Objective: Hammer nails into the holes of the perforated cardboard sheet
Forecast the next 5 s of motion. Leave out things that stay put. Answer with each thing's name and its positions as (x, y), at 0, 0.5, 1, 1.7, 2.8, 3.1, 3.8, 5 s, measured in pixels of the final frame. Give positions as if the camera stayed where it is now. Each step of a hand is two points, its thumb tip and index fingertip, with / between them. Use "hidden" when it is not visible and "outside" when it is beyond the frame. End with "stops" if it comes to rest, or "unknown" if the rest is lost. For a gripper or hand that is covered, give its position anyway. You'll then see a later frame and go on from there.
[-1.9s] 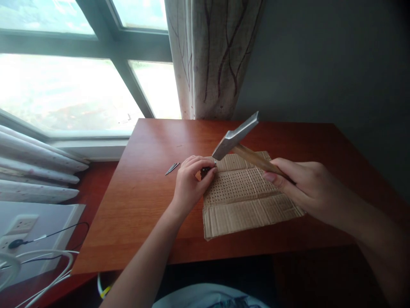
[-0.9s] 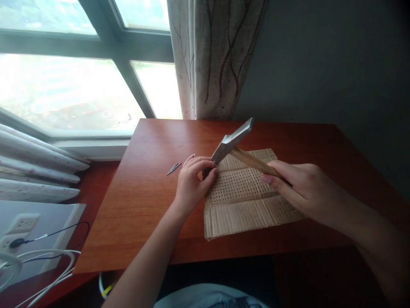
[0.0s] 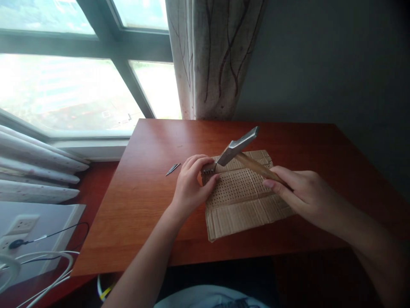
wooden-handled hammer: (252, 165) (251, 160) (246, 159) (249, 157) (242, 150) (243, 156) (246, 159) (242, 168)
left hand: (216, 175)/(215, 164) (216, 180)/(212, 163) (216, 180)/(212, 163) (215, 180)/(212, 163) (216, 180)/(213, 170) (217, 179)/(216, 172) (216, 179)/(217, 172) (215, 180)/(215, 167)
right hand: (265, 181)/(277, 193) (263, 176)/(280, 189) (260, 174)/(278, 186) (260, 175)/(275, 187) (256, 163)/(278, 175) (258, 170)/(278, 181) (261, 174)/(280, 184) (255, 180)/(269, 193)

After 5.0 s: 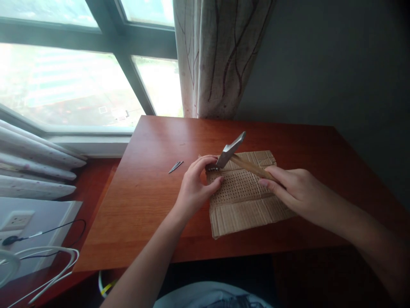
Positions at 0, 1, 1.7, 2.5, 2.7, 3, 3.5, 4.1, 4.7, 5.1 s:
wooden-handled hammer: (247, 167) (251, 165) (351, 154) (365, 169) (366, 170) (367, 171) (367, 172) (369, 172) stops
steel nail: hidden hidden hidden (178, 165) (180, 163) (180, 164) (178, 162) (218, 161) stops
left hand: (219, 178)/(219, 165) (220, 178)/(219, 164) (198, 159)/(194, 151) (179, 165)/(176, 169) (182, 165)/(177, 169) (181, 165)/(177, 168) (180, 165)/(178, 166) (221, 165)/(218, 163) (223, 166)/(222, 166) (222, 166)/(222, 165)
right hand: (261, 179)/(273, 191) (264, 180)/(275, 191) (327, 154)/(319, 172) (326, 163)/(322, 183) (325, 164)/(323, 184) stops

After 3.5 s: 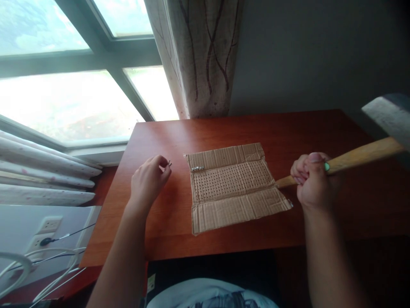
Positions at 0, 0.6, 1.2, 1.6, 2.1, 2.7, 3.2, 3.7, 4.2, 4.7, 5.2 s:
wooden-handled hammer: (356, 157) (357, 158) (360, 158) (360, 158) (361, 159) (346, 149) (244, 153) (234, 150) (235, 151) (230, 157) (233, 154)
steel nail: (167, 164) (197, 160) (203, 161) (202, 161) (204, 163) stops
left hand: (169, 167)/(168, 167) (200, 164)/(198, 162) (205, 165)/(204, 164) (204, 164)/(204, 164) (205, 164)/(205, 164) (206, 165)/(206, 165) stops
right hand: (309, 153)/(312, 175) (310, 154)/(312, 176) (311, 154)/(314, 176) (312, 154)/(313, 176) (310, 154)/(313, 176) (302, 151)/(305, 172) (259, 169)/(276, 180) (247, 167)/(262, 176) (243, 168)/(262, 178) (242, 171)/(262, 182) (245, 168)/(264, 181)

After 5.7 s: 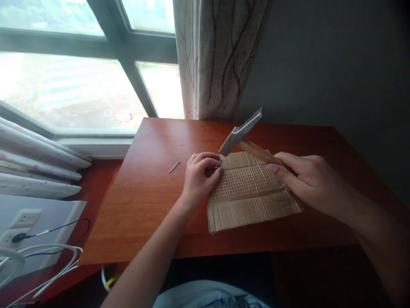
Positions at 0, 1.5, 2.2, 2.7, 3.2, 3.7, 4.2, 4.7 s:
wooden-handled hammer: (258, 152) (247, 159) (249, 159) (247, 163) (316, 148) (256, 169) (256, 162) (357, 161)
left hand: (220, 168)/(220, 169) (219, 167)/(220, 169) (220, 169)/(220, 160) (220, 169)/(220, 160) (222, 168)/(221, 164) (222, 171)/(221, 159) stops
right hand: (268, 167)/(279, 179) (259, 171)/(276, 182) (261, 171)/(274, 183) (260, 174)/(272, 185) (304, 162)/(307, 173) (266, 179)/(276, 191) (265, 175)/(275, 188) (327, 155)/(317, 177)

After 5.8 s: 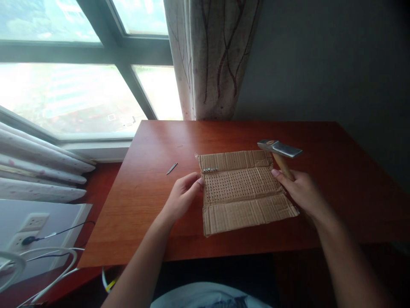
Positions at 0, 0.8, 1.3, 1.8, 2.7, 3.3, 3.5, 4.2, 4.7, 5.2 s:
wooden-handled hammer: (282, 163) (286, 164) (358, 163) (367, 168) (362, 169) (363, 168) (363, 168) (363, 168) (338, 151) (255, 162)
steel nail: (172, 169) (172, 169) (172, 169) (175, 166) (193, 158) (214, 161) (215, 162) (214, 162) (217, 164) (218, 165)
left hand: (206, 180)/(206, 188) (204, 177)/(207, 184) (171, 170)/(172, 169) (174, 165)/(173, 168) (194, 161)/(189, 158) (215, 163)/(213, 163) (216, 163)/(213, 163) (215, 164)/(213, 163) (216, 166)/(216, 165) (216, 166)/(218, 167)
right hand: (272, 173)/(280, 186) (274, 172)/(280, 186) (325, 157)/(312, 172) (331, 163)/(317, 177) (326, 163)/(313, 176) (326, 164)/(313, 176) (326, 163)/(313, 177) (325, 163)/(313, 177) (310, 160)/(310, 173) (259, 174)/(267, 183)

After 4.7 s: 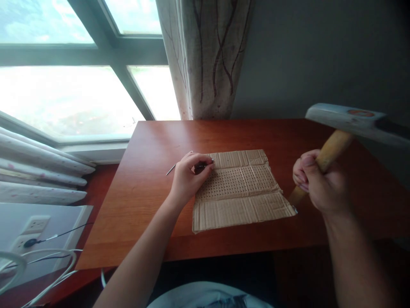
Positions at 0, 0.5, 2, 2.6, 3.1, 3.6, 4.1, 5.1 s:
wooden-handled hammer: (332, 148) (250, 161) (246, 149) (239, 155) (244, 151) (240, 153) (243, 154) (244, 161)
right hand: (305, 158)/(305, 171) (254, 173)/(262, 182) (253, 162)/(269, 175) (248, 166)/(265, 178) (249, 164)/(267, 177) (246, 166)/(267, 178) (247, 167)/(264, 179) (251, 171)/(267, 184)

